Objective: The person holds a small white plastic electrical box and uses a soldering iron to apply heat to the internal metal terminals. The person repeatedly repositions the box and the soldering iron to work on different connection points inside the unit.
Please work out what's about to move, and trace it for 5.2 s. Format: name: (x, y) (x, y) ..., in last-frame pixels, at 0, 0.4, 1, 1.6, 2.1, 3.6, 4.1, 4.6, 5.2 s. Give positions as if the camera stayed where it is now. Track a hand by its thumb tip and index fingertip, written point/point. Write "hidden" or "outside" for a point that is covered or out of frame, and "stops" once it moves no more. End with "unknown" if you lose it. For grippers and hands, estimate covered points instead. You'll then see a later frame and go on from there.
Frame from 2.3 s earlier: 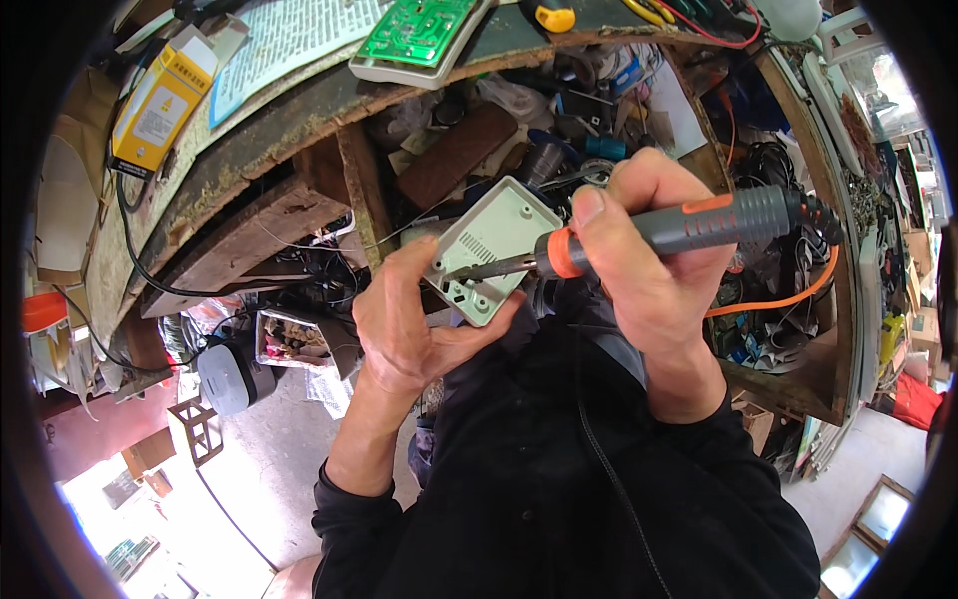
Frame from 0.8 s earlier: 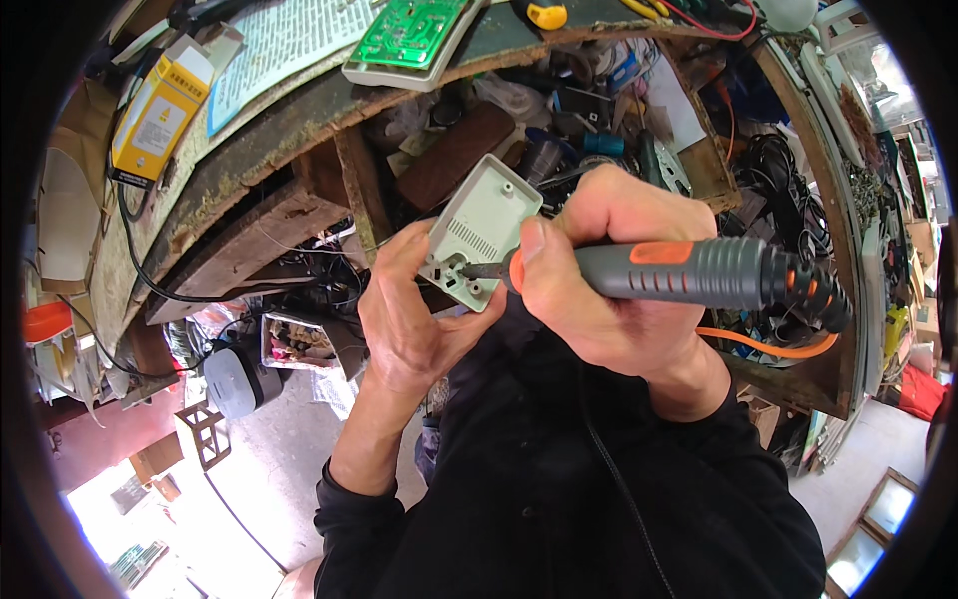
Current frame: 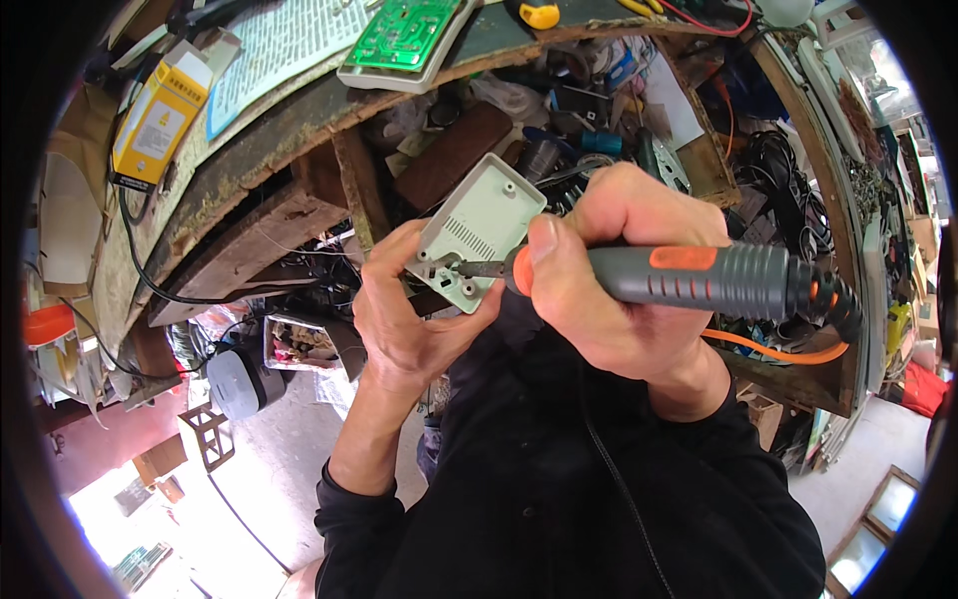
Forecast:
gray and orange soldering iron: (629, 274) (622, 275) (619, 275) (620, 276) (620, 272) (603, 284) (598, 292) (629, 287) (640, 291)
right hand: (526, 227)/(568, 257) (519, 231)/(562, 260) (517, 232)/(560, 261) (521, 232)/(566, 260) (516, 229)/(562, 259) (507, 239)/(545, 266) (498, 249)/(539, 271) (526, 241)/(562, 263) (535, 236)/(579, 265)

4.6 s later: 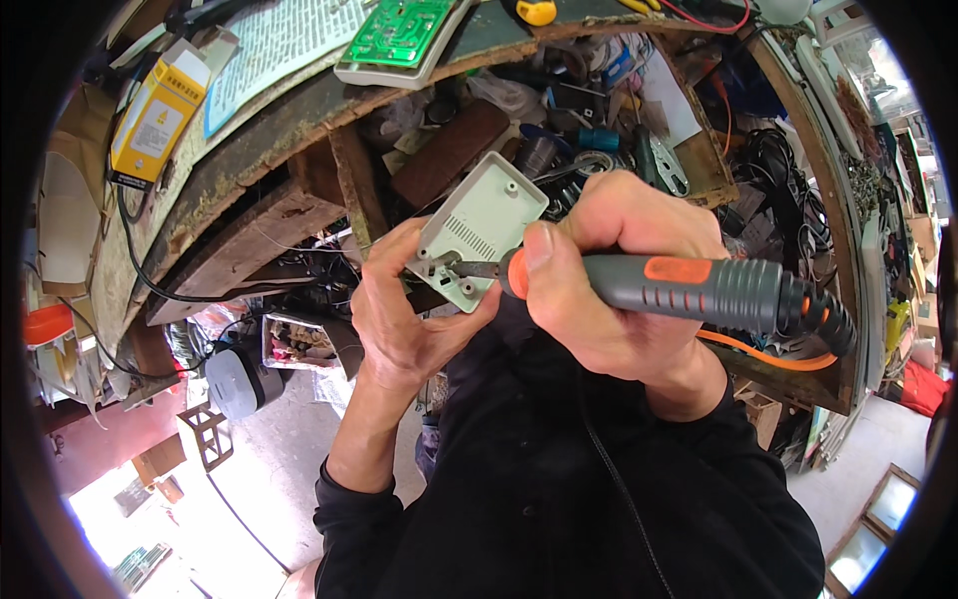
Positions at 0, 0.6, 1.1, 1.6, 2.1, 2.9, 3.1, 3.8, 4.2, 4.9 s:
small white plastic box: (477, 231) (476, 229) (475, 229) (475, 229) (475, 229) (489, 243) (469, 269) (464, 286) stops
gray and orange soldering iron: (626, 282) (637, 286) (626, 281) (628, 278) (627, 282) (677, 275) (606, 232) (506, 203) (499, 201) (496, 188)
right hand: (521, 236)/(558, 258) (530, 231)/(574, 260) (522, 232)/(564, 260) (525, 234)/(564, 256) (519, 246)/(550, 255) (542, 217)/(606, 259) (473, 203)/(552, 246) (419, 207)/(496, 235) (419, 207)/(499, 234) (415, 206)/(490, 233)

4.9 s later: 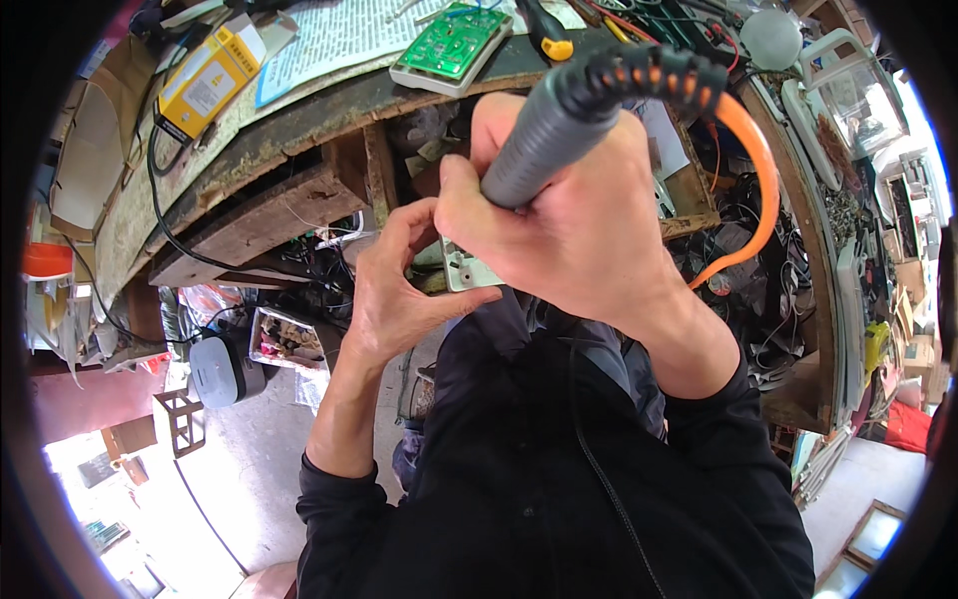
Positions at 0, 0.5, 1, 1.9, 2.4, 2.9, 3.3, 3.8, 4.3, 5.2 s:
gray and orange soldering iron: (521, 166) (516, 169) (517, 173) (514, 174) (518, 179) (512, 199) (517, 198) (513, 197) (503, 194) (514, 201)
right hand: (457, 173)/(513, 199) (455, 173)/(510, 202) (453, 171)/(509, 201) (453, 174)/(509, 205) (454, 176)/(510, 203) (442, 193)/(499, 212) stops

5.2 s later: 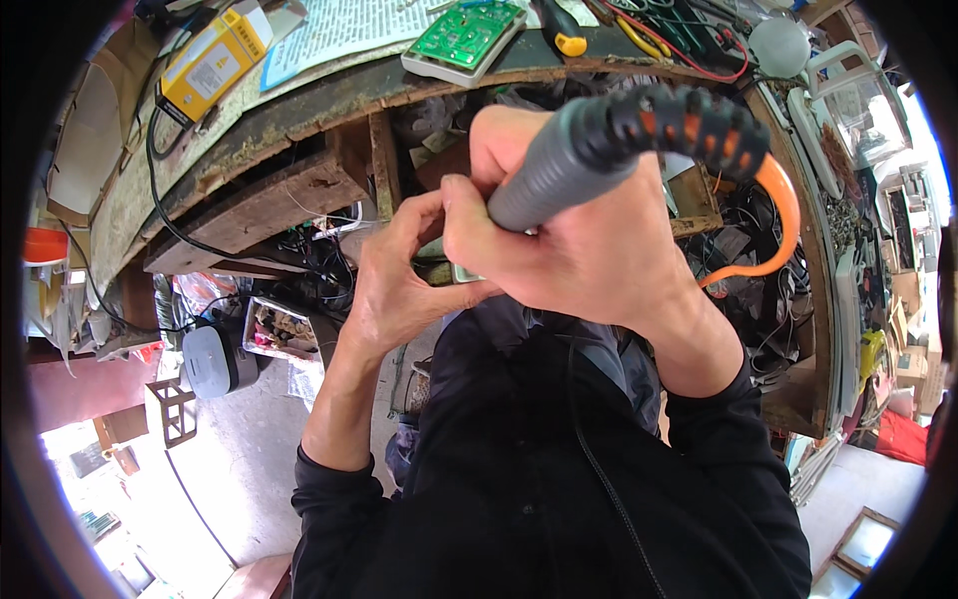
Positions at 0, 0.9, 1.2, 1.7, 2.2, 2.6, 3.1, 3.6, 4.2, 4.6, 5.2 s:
small white plastic box: (464, 276) (472, 269) (472, 268) (473, 267) (472, 262) (477, 256) (478, 256) (478, 256) (481, 256) (503, 252) (505, 256)
gray and orange soldering iron: (528, 193) (531, 178) (538, 170) (532, 176) (564, 191) (574, 195) (575, 195) (576, 196) (581, 196) (609, 187) (592, 189)
right hand: (457, 184)/(513, 208) (459, 176)/(523, 199) (463, 172)/(528, 195) (460, 175)/(525, 198) (474, 187)/(536, 211) (488, 180)/(541, 207) (491, 187)/(544, 214) (492, 185)/(545, 211) (496, 184)/(549, 211) (521, 167)/(574, 201) (515, 177)/(560, 204)

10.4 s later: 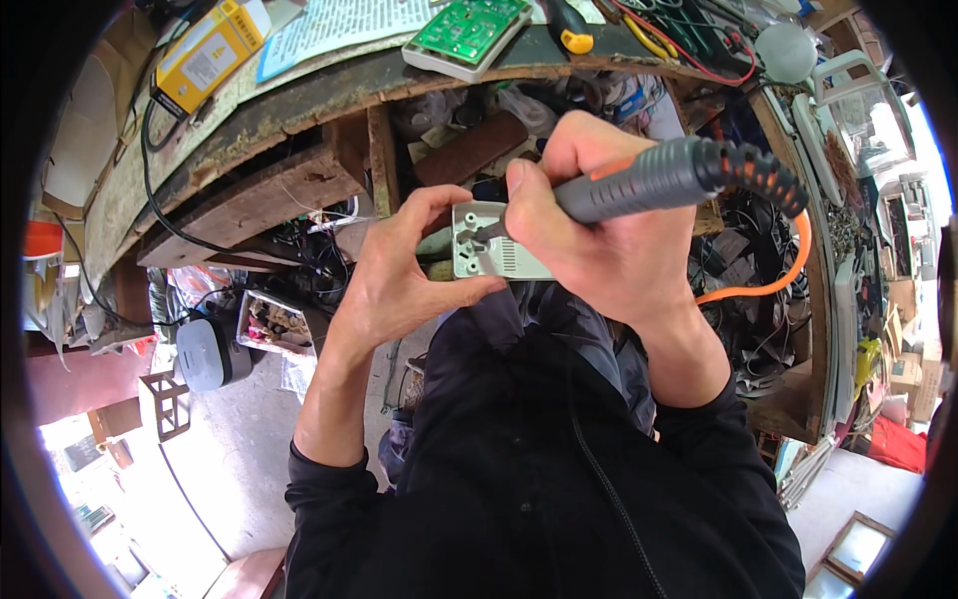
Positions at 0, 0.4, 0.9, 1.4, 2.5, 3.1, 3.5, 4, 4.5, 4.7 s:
small white plastic box: (507, 250) (507, 249) (508, 249) (507, 250) (506, 246) (505, 250) (470, 254) (467, 254) (467, 261) (468, 267)
gray and orange soldering iron: (599, 196) (600, 194) (600, 192) (598, 196) (604, 190) (601, 193) (563, 206) (554, 209) (546, 204) (531, 203)

